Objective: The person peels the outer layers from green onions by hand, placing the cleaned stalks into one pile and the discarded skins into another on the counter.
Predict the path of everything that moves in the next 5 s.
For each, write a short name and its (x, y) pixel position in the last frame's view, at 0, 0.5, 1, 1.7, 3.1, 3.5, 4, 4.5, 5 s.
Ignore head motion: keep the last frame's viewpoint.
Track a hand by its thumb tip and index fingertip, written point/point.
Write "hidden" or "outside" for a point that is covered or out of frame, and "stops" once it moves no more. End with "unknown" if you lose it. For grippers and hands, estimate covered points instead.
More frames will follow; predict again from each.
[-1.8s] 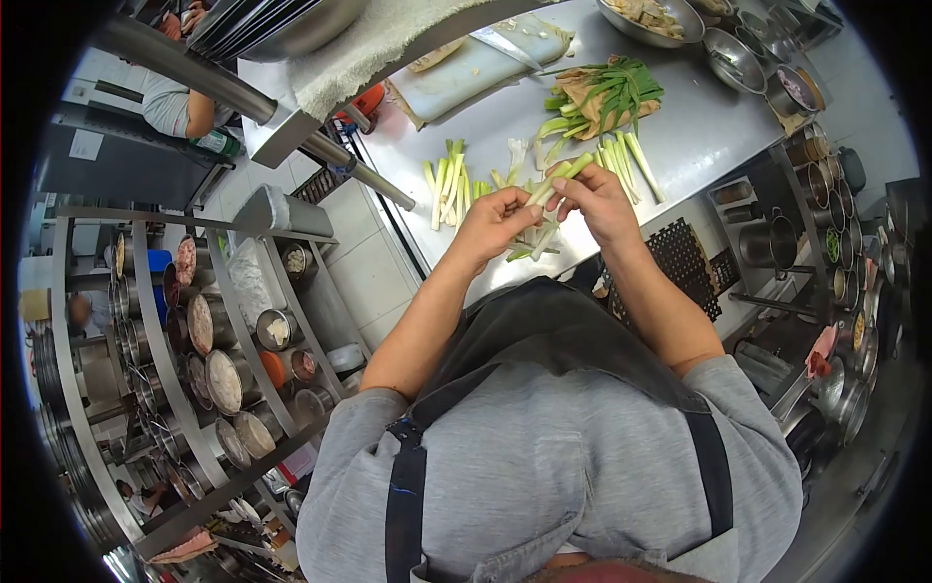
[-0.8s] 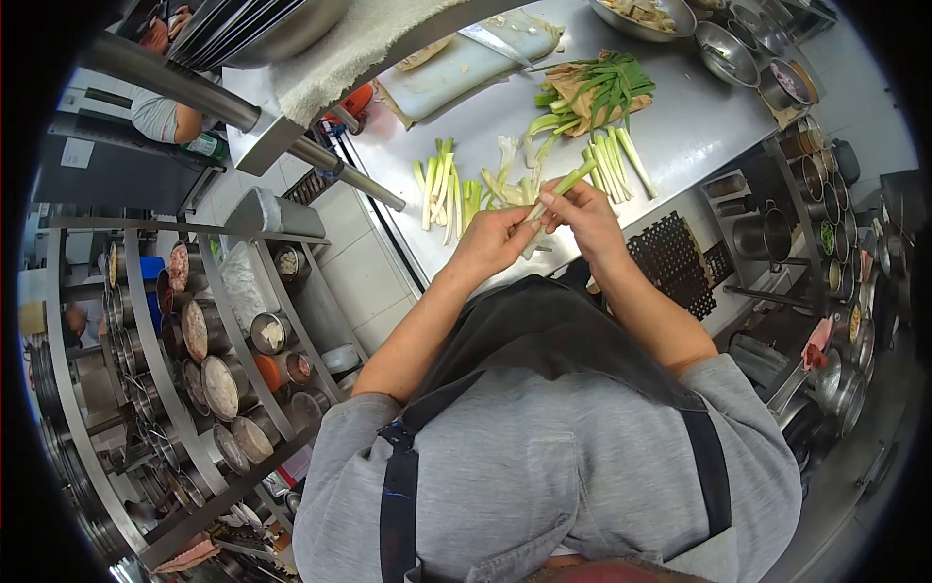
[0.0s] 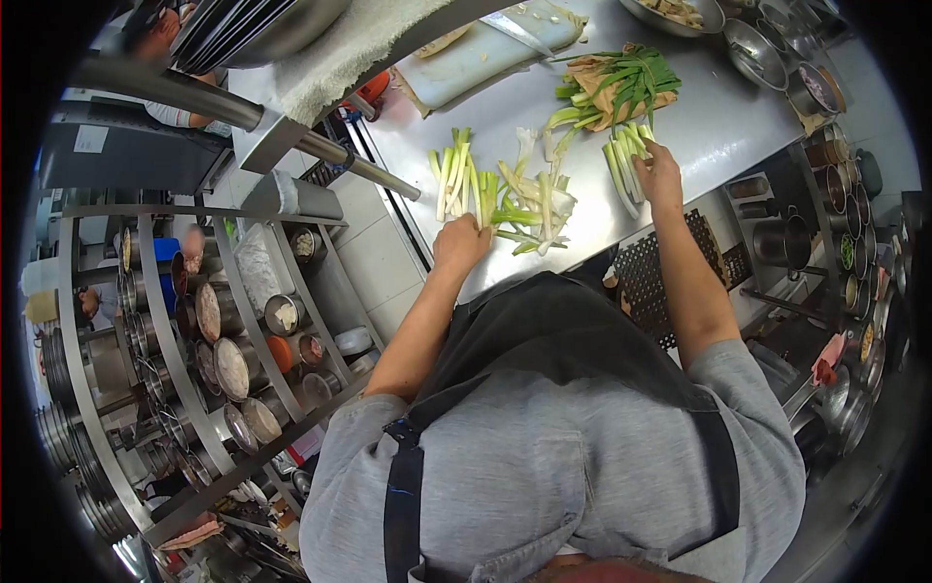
trimmed green onion stalk: (486, 201) (492, 196) (491, 210) (466, 193) (466, 207) (482, 200) (476, 219) (447, 210) (469, 220)
green onion outer layer: hidden hidden hidden (550, 174) (517, 190) hidden hidden hidden hidden
left hand: (485, 231)/(473, 231) (489, 212)/(477, 207) (502, 212)/(491, 196) (464, 168)/(469, 167) (448, 169)/(451, 170) (477, 174)/(480, 161) (484, 181)/(489, 174) (450, 166)/(449, 173) (486, 174)/(480, 185)
right hand: (637, 159)/(645, 143) (561, 223)/(561, 197) (535, 204)/(541, 182) (557, 176)/(550, 187) (536, 200)/(532, 187) (515, 220)/(520, 212) (526, 211)/(526, 219) (530, 221)/(532, 209) (517, 218)/(520, 212)

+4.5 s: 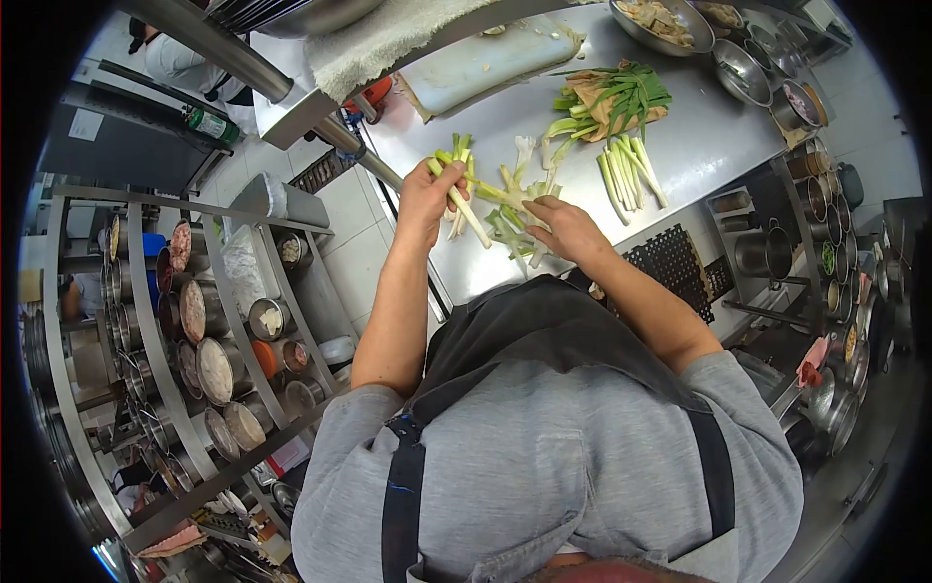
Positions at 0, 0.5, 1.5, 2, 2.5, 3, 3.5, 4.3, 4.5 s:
trimmed green onion stalk: (460, 203) (481, 214) (483, 214) (484, 207) (630, 176) (628, 175) hidden hidden hidden
trimmed green onion stalk: hidden hidden hidden hidden (472, 181) (469, 186) (494, 183) (521, 193) (522, 194)
left hand: (461, 163)/(458, 170) (495, 173)/(488, 183) (492, 185)/(495, 179) (477, 171)/(486, 165) (459, 198)/(456, 189) (466, 214)/(459, 214) (487, 202)/(482, 202) (522, 210)/(518, 180) (521, 210)/(519, 178)
right hand: (532, 222)/(533, 211) (522, 217)/(524, 212) (524, 219)/(527, 216) (517, 224)/(517, 220) (630, 193)/(628, 200) (624, 194)/(627, 187) (565, 201)/(565, 194) (539, 175)/(535, 178) (544, 174)/(535, 177)

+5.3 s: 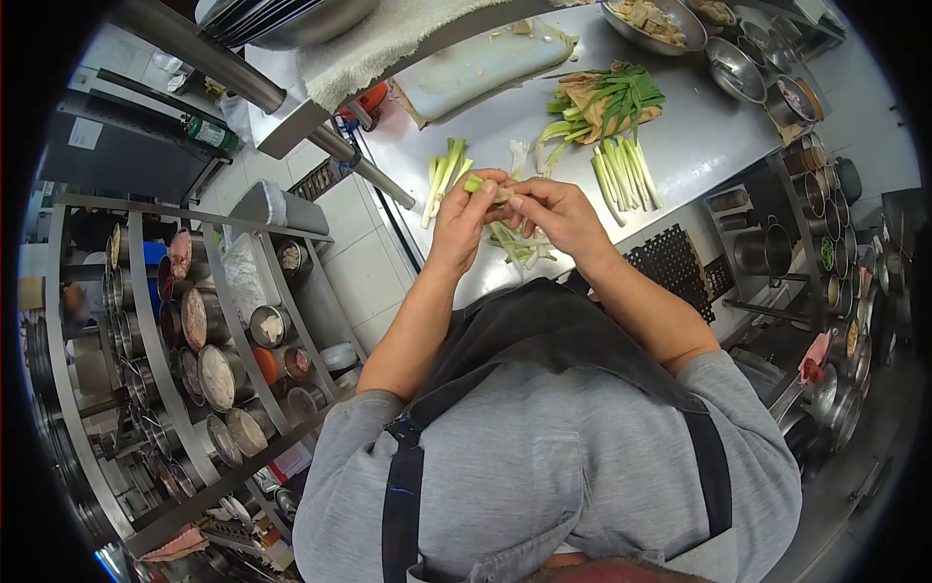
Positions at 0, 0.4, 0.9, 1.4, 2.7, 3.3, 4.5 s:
trimmed green onion stalk: (495, 192) (479, 184) (413, 194) (462, 196) (480, 184) (479, 179) (497, 204)
translucent onion skin: hidden (538, 194) (593, 178) (536, 207) hidden hidden hidden
left hand: (490, 186)/(504, 174) (456, 170)/(463, 173) (383, 187)/(392, 191) (432, 175)/(439, 177) (464, 167)/(468, 160) (464, 169)/(469, 160) (479, 235)/(481, 202)
right hand: (516, 200)/(504, 196) (566, 194)/(555, 194) (604, 180)/(593, 178) (531, 208)/(532, 201) (525, 208)/(523, 201) (526, 221)/(531, 222) (556, 173)/(544, 167)

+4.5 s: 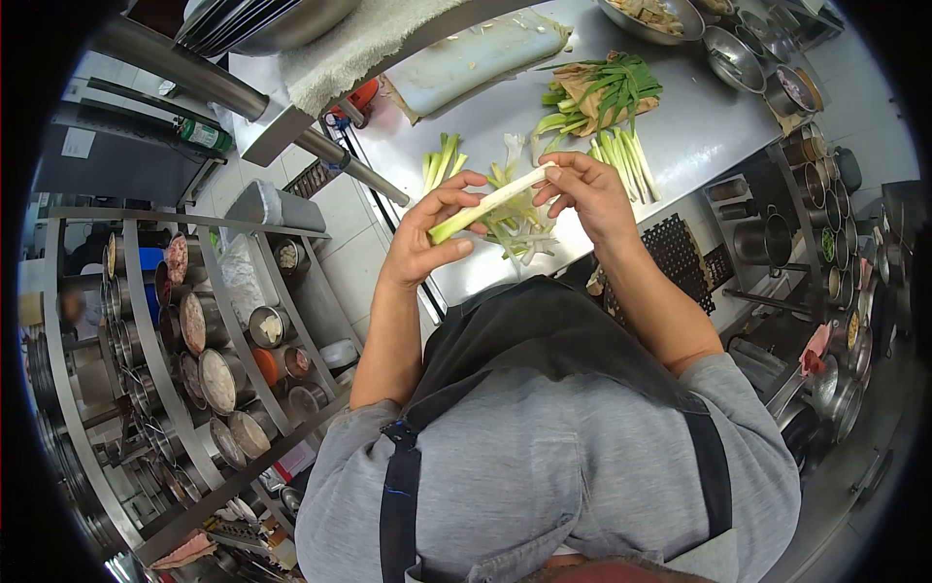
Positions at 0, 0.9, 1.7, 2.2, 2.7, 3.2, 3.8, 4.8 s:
trimmed green onion stalk: (491, 203) (508, 200) (529, 205) (495, 218) (498, 239) (468, 225) (506, 212) (502, 200)
left hand: (472, 236)/(473, 203) (494, 218)/(513, 217) (514, 223)/(522, 216) (485, 226)/(488, 215) (491, 248)/(496, 235) (449, 238)/(456, 226) (475, 228)/(477, 211) (471, 203)/(467, 186)
right hand: (551, 170)/(539, 163) (544, 172)/(533, 159) (542, 169)/(544, 164) (532, 212)/(532, 203) (511, 216)/(516, 213) (545, 205)/(527, 187) (541, 215)/(535, 205) (553, 218)/(540, 210)

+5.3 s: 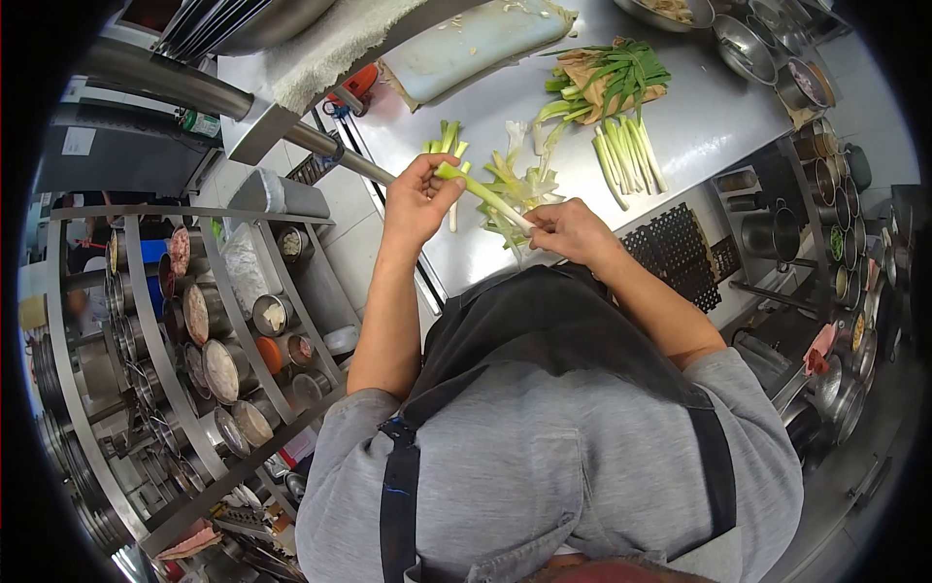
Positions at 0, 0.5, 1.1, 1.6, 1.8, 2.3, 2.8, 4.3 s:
trimmed green onion stalk: (486, 195) (489, 203) (485, 205) (478, 193) (506, 173) (639, 155) (637, 152) hidden
thin curved green onion stalk: hidden (450, 206) (450, 206) (450, 206) (450, 206) (450, 206) (472, 188) (650, 151)
left hand: (460, 183)/(456, 162) (470, 179)/(468, 159) (463, 185)/(467, 167) (447, 187)/(444, 172) (440, 176)/(433, 153) (458, 221)/(445, 221) (461, 217)/(466, 221) (431, 192)/(423, 190)
right hand: (534, 236)/(527, 224) (528, 240)/(520, 239) (533, 189)/(528, 176) (522, 222)/(518, 227) (549, 207)/(544, 211) (642, 174)/(646, 173) (601, 183)/(602, 174) (649, 160)/(653, 158)

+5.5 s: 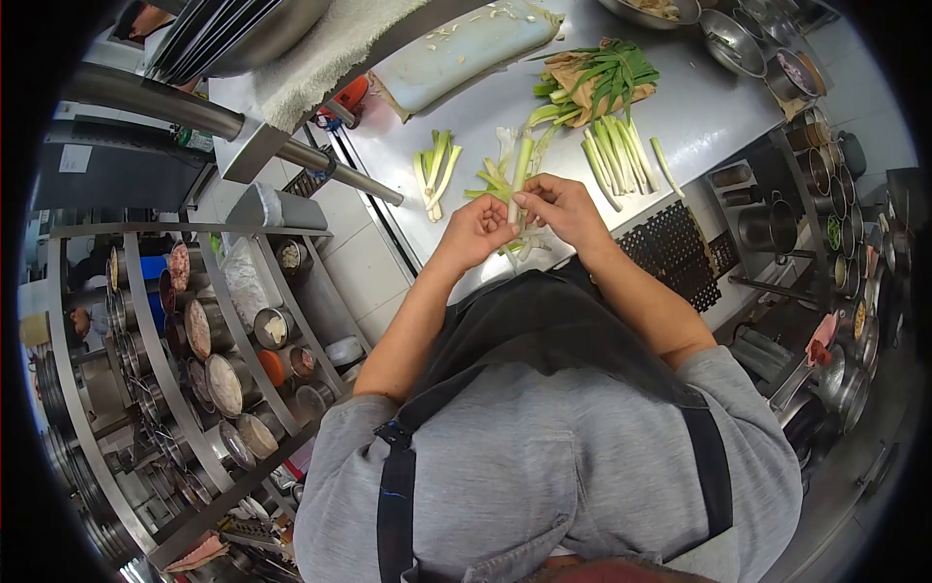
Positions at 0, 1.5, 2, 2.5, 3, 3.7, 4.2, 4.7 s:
trimmed green onion stalk: (520, 179) (527, 178) (615, 159) (616, 157) (510, 205) (504, 213) stops
left hand: (517, 230)/(509, 218) (505, 221)/(505, 220) (496, 242)/(495, 232) (492, 244)/(491, 233) (497, 201)/(500, 199) (517, 226)/(504, 224) (517, 227)/(512, 218) (506, 212)/(509, 204)
right hand: (521, 200)/(522, 199) (523, 199)/(521, 196) (614, 172)/(626, 170) (601, 171)/(611, 172) (506, 227)/(511, 218) (510, 211)/(512, 212) (509, 207)/(509, 209) (515, 195)/(515, 200)

